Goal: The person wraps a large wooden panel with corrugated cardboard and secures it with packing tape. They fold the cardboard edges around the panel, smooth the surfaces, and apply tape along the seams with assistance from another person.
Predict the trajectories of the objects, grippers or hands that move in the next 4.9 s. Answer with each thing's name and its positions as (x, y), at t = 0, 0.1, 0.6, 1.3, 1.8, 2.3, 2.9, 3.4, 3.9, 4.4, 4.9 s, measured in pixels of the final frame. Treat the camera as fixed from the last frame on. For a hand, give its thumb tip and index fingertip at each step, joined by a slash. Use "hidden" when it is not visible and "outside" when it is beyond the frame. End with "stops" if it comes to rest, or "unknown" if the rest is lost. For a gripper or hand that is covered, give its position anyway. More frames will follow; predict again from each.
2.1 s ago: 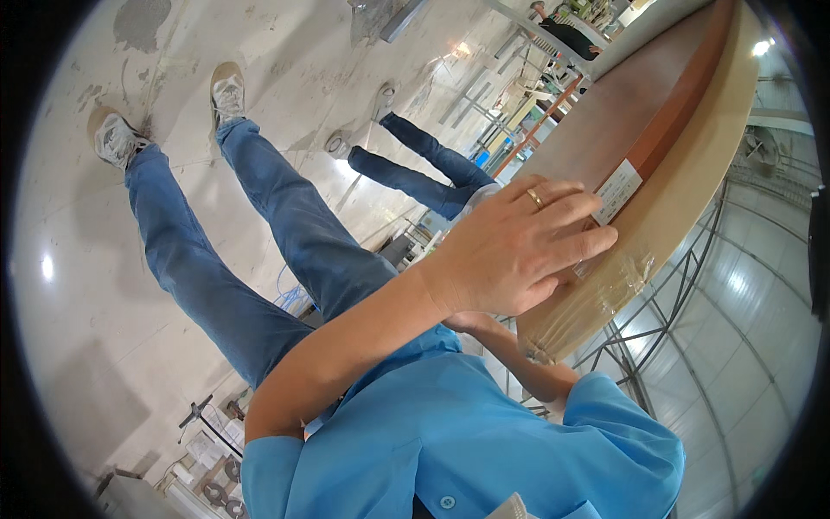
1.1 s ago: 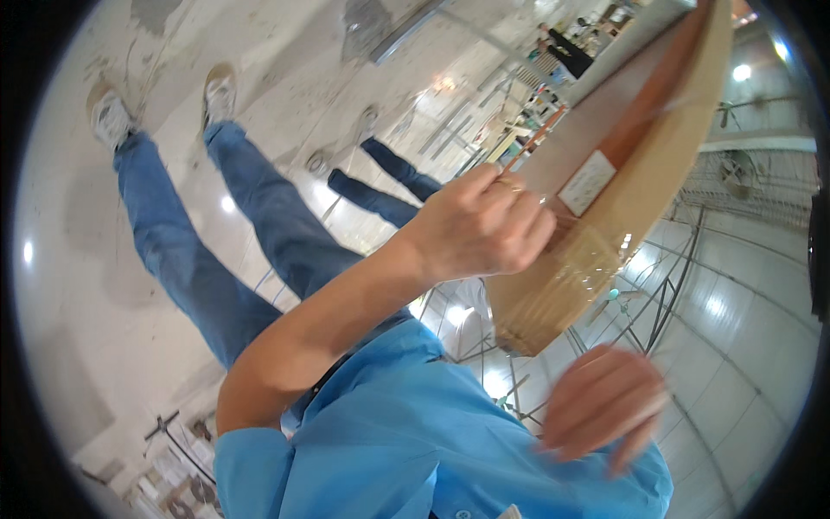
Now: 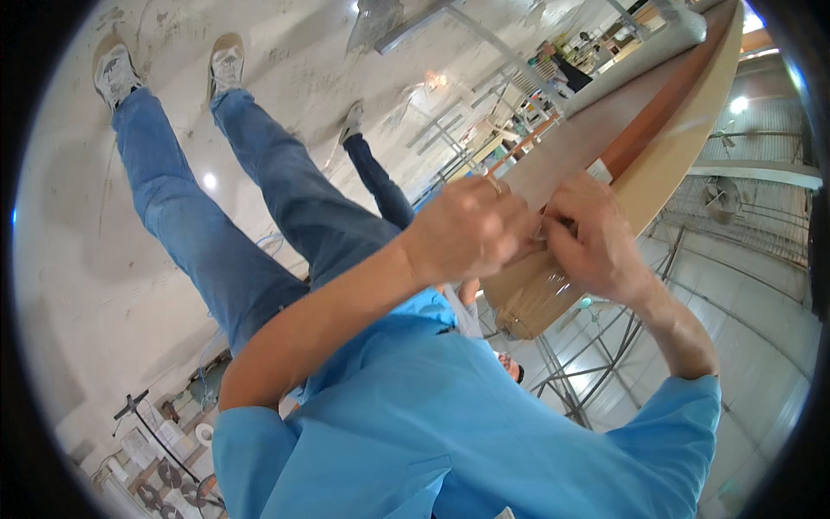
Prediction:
cardboard-wrapped panel: (655, 175) (655, 175) (655, 175) (655, 175) (655, 175) (655, 175) (676, 162) (565, 149) (538, 96) (515, 105) (588, 119)
left hand: (526, 243)/(520, 226) (537, 248)/(529, 211) (516, 243)/(510, 210) (514, 222)/(518, 221) (520, 250)/(523, 231) (517, 239)/(510, 209) (511, 234)/(513, 226) (460, 212)/(462, 210) (433, 167)/(431, 163) (434, 162)/(431, 155) (419, 278)/(397, 156)
right hand: (556, 223)/(559, 225) (555, 223)/(560, 226) (555, 223)/(563, 226) (557, 224)/(564, 228) (564, 237)/(574, 238) (557, 230)/(569, 227) (544, 233)/(542, 217) (643, 311)/(647, 300) (530, 279)/(533, 277) (446, 217)/(441, 215) (450, 209)/(450, 196)

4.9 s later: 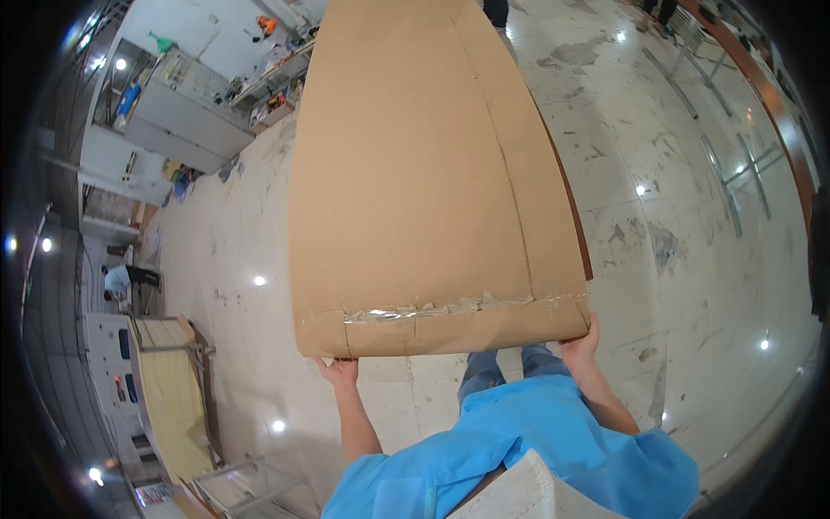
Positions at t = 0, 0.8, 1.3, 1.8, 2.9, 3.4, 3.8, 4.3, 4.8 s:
cardboard-wrapped panel: (421, 162) (484, 157) (472, 152) (391, 120) stops
left hand: (317, 356)/(338, 339) (377, 359)/(396, 343) (384, 351)/(401, 341) (499, 387)/(512, 388) (634, 269)/(610, 251) (632, 88)/(625, 82) (593, 36)/(588, 38) outside outside
right hand: (595, 312)/(574, 302) (675, 274)/(658, 269) (670, 282)/(649, 282) (626, 392)/(628, 398) (698, 209)/(695, 216) (669, 147)/(668, 154) (660, 124)/(660, 129) (579, 24)/(579, 29) outside

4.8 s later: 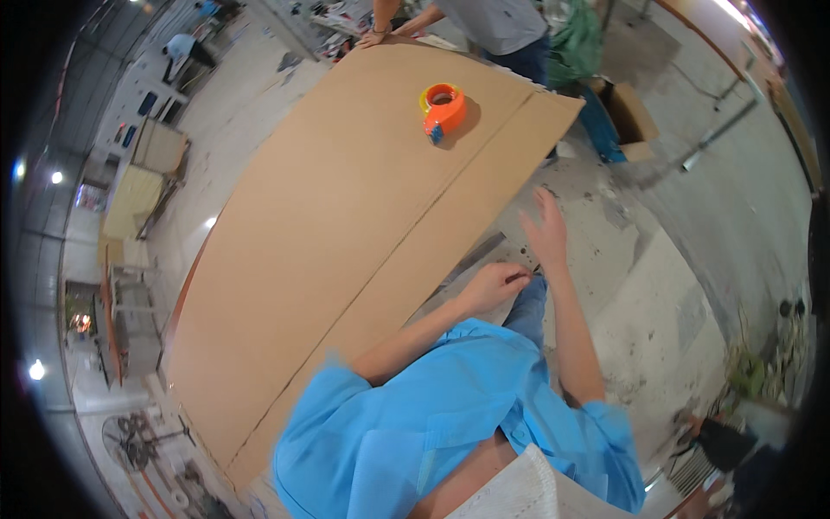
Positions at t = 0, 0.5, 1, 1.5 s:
orange tape dispenser: (442, 110) (430, 127) (497, 124) (550, 151)
left hand: (523, 279)/(525, 275) (496, 205)/(495, 204) (507, 156)/(498, 155) (556, 177)/(539, 168)
right hand: (524, 215)/(542, 191) (448, 132)/(439, 126) (510, 141)/(501, 146) (581, 111)/(569, 112)

